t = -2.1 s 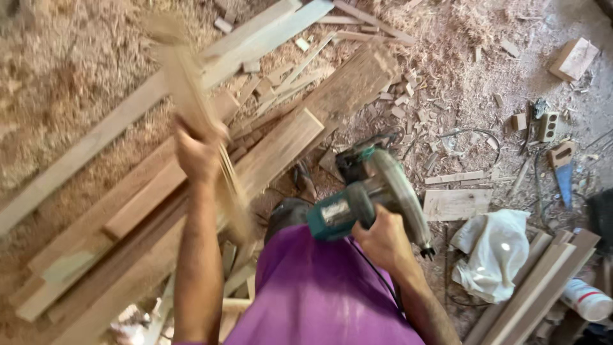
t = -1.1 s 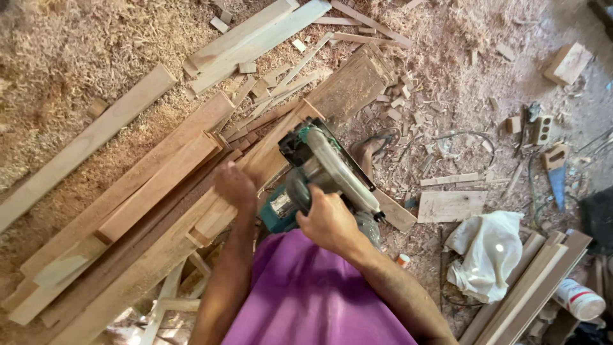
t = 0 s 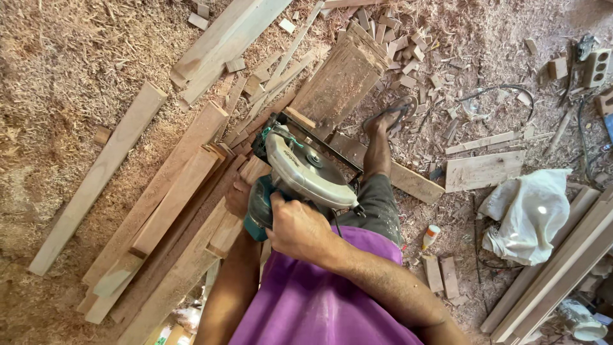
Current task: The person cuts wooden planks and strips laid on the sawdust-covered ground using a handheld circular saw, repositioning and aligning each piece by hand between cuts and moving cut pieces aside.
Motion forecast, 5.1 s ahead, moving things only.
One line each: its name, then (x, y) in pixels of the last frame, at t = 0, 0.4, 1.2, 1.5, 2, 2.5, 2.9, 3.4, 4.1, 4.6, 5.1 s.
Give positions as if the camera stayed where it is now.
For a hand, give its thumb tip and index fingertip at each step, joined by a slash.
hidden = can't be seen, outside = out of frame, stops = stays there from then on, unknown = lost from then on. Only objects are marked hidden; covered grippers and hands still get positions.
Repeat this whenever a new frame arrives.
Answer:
teal and silver circular saw: (299, 179) (293, 178) (286, 174) (283, 170) (272, 157) (271, 153) (315, 187) (359, 209) (302, 193) (296, 182) (292, 180)
short tan plank with notched ends: (252, 176) (248, 176) (241, 177) (240, 175) (229, 183) (224, 205) (259, 179) (251, 180) (256, 180) (251, 177) (249, 177)
left hand: (234, 176)/(239, 175) (238, 173)/(236, 174) (252, 179)/(241, 180) (266, 176)/(256, 176) (266, 167)/(253, 165) (262, 162)/(248, 158) (240, 168)/(232, 164) (255, 194)/(252, 181) (237, 172)/(243, 166) (244, 176)/(246, 171) (245, 176)/(245, 173)
right hand: (268, 229)/(279, 209) (264, 228)/(274, 208) (257, 227)/(268, 204) (254, 224)/(265, 201) (240, 206)/(251, 185) (243, 198)/(249, 186) (300, 233)/(308, 215) (347, 240)/(358, 229) (281, 237)/(293, 218) (266, 232)/(278, 210) (262, 231)/(274, 209)

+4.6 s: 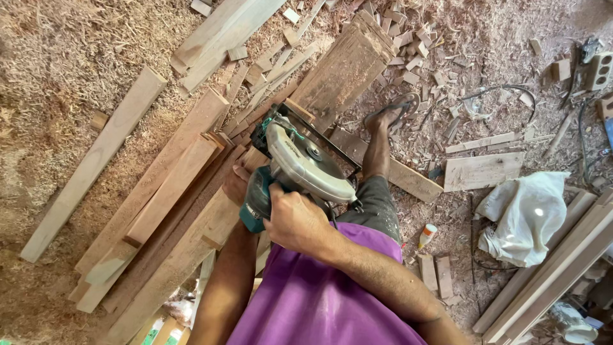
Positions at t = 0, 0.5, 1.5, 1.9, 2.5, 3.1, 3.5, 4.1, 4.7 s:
teal and silver circular saw: (297, 171) (293, 168) (286, 162) (281, 160) (270, 150) (256, 138) (309, 181) (367, 204) (349, 202)
short tan plank with notched ends: (251, 167) (248, 166) (244, 163) (240, 162) (217, 213) (212, 218) (256, 168) (238, 136) (185, 42)
short pale wooden plank: (279, 159) (279, 159) (279, 159) (279, 159) (279, 159) (279, 159) (279, 159) (279, 159) (268, 165)
left hand: (243, 165)/(246, 160) (244, 165)/(244, 162) (244, 161)/(238, 159) (262, 159)/(248, 157) (257, 159)/(251, 157) (257, 162)/(252, 153) (238, 159)/(241, 154) (243, 159)/(216, 124) (283, 173)/(256, 142)
right hand: (266, 220)/(278, 198) (262, 218)/(274, 197) (253, 214)/(266, 193) (249, 211)/(260, 191) (237, 200)/(248, 179) (221, 183)/(231, 172) (299, 228)/(303, 209) (360, 230)/(368, 220) (351, 223)/(356, 213)

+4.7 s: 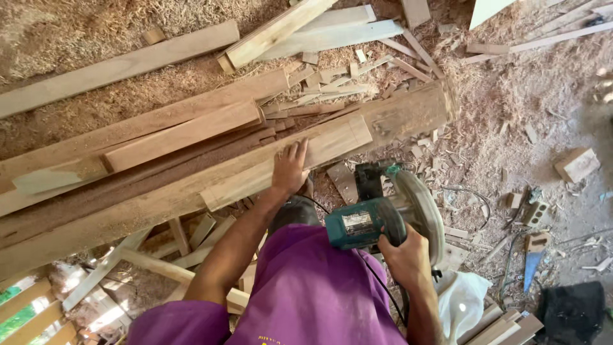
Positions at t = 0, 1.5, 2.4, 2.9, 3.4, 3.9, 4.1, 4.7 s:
teal and silver circular saw: (386, 216) (366, 169) (363, 160) (362, 158) (358, 155) (354, 140) (350, 129) (378, 198)
short pale wooden plank: (285, 163) (302, 151) (306, 145) (317, 139) (329, 135) (340, 129) (341, 135) (308, 153)
left hand: (312, 173)/(309, 135) (290, 140)/(288, 131) (301, 140)/(293, 136) (313, 139)/(308, 133) (330, 138)/(323, 127) (348, 141)/(342, 127) (354, 140)/(349, 125) (308, 144)/(297, 125)
right hand: (383, 234)/(386, 228) (329, 195)/(342, 181) (326, 186)/(338, 176) (325, 183)/(336, 171) (322, 178)/(333, 170) (314, 161)/(325, 152) (312, 146)/(319, 142) (349, 225)/(359, 213)

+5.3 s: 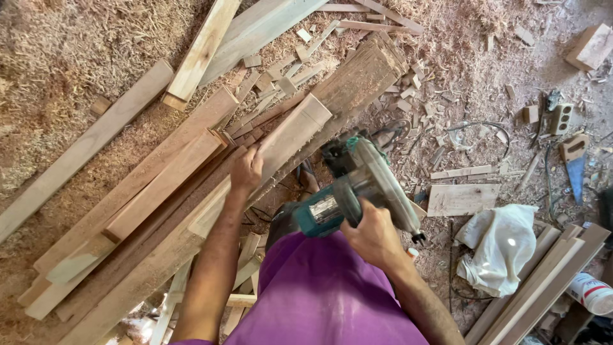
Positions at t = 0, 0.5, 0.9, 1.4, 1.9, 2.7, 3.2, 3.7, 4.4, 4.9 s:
teal and silver circular saw: (356, 192) (320, 166) (313, 156) (310, 154) (305, 151) (299, 146) (302, 147) (295, 140) (280, 124) (309, 149)
short pale wooden plank: (259, 165) (263, 160) (264, 156) (265, 153) (266, 147) (274, 132) (271, 132) (268, 127) (265, 131) (261, 158)
left hand: (260, 154)/(260, 149) (247, 150)/(249, 148) (254, 156)/(254, 157) (259, 152)/(257, 154) (269, 145)/(263, 147) (291, 136)/(281, 138) (283, 134)/(276, 136) (288, 131)/(278, 136) (293, 124)/(279, 120) (255, 147)/(248, 142)
right hand: (346, 220)/(351, 210) (295, 205)/(307, 190) (281, 194)/(291, 181) (276, 194)/(288, 179) (270, 191)/(282, 176) (264, 188)/(276, 172) (268, 191)/(279, 175) (259, 184)/(271, 168) (244, 157)/(252, 150) (292, 190)/(297, 178)

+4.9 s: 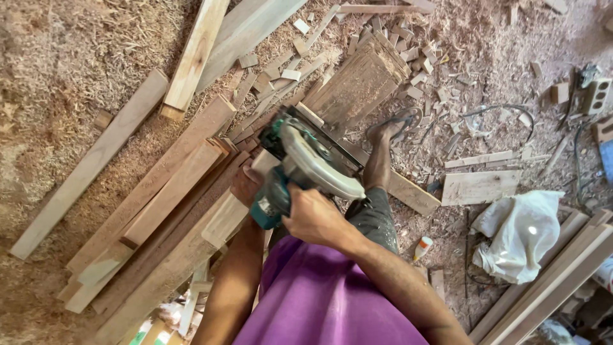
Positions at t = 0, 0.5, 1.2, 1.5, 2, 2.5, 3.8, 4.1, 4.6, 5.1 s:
teal and silver circular saw: (302, 170) (369, 212) (376, 212) (373, 217) (334, 207) (309, 185) (300, 175) (297, 173) stops
short pale wooden plank: (259, 171) (254, 183) (245, 179) (181, 170) (266, 177) (260, 176) (258, 172) (260, 169) (260, 167) (260, 162)
left hand: (251, 161)/(245, 155) (328, 126)/(307, 95) (277, 152)/(235, 130) (151, 166)/(159, 170) (233, 187)/(224, 207) (241, 169)/(241, 163) (244, 173)/(244, 167) (265, 175)/(253, 167) (280, 176)/(257, 168) (274, 157)/(258, 159)
right hand: (286, 214)/(292, 199) (359, 240)/(368, 227) (373, 235)/(379, 227) (370, 235)/(376, 226) (329, 238)/(336, 222) (285, 228)/(298, 206) (267, 222)/(279, 206) (264, 222)/(276, 204) (263, 221)/(273, 203) (261, 220)/(271, 204)

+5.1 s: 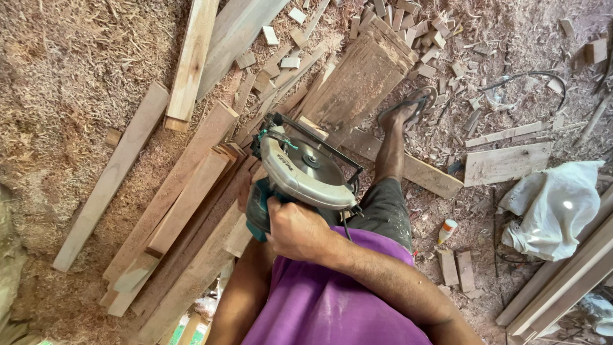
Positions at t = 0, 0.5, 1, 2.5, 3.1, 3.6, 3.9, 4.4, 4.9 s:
teal and silver circular saw: (299, 177) (284, 169) (277, 163) (321, 199) (308, 187) (304, 185) (301, 183) (295, 179) (287, 175)
short pale wooden plank: (261, 176) (259, 175) (267, 191) (266, 184) (265, 180) (263, 180) (262, 179) (258, 179) (253, 180)
left hand: (275, 170)/(258, 174) (278, 172)/(263, 175) (279, 168)/(260, 165) (247, 175)/(250, 171) (244, 180)/(250, 172) (244, 182)/(250, 176) (246, 182)/(250, 176) (257, 180)/(251, 176) (270, 178)/(265, 183)
right hand: (270, 233)/(279, 215) (250, 223)/(260, 203) (247, 210)/(251, 200) (305, 246)/(316, 219) (280, 242)/(288, 218) (276, 242)/(285, 217) (272, 239)/(281, 215) (268, 234)/(276, 214) (257, 230)/(267, 209)

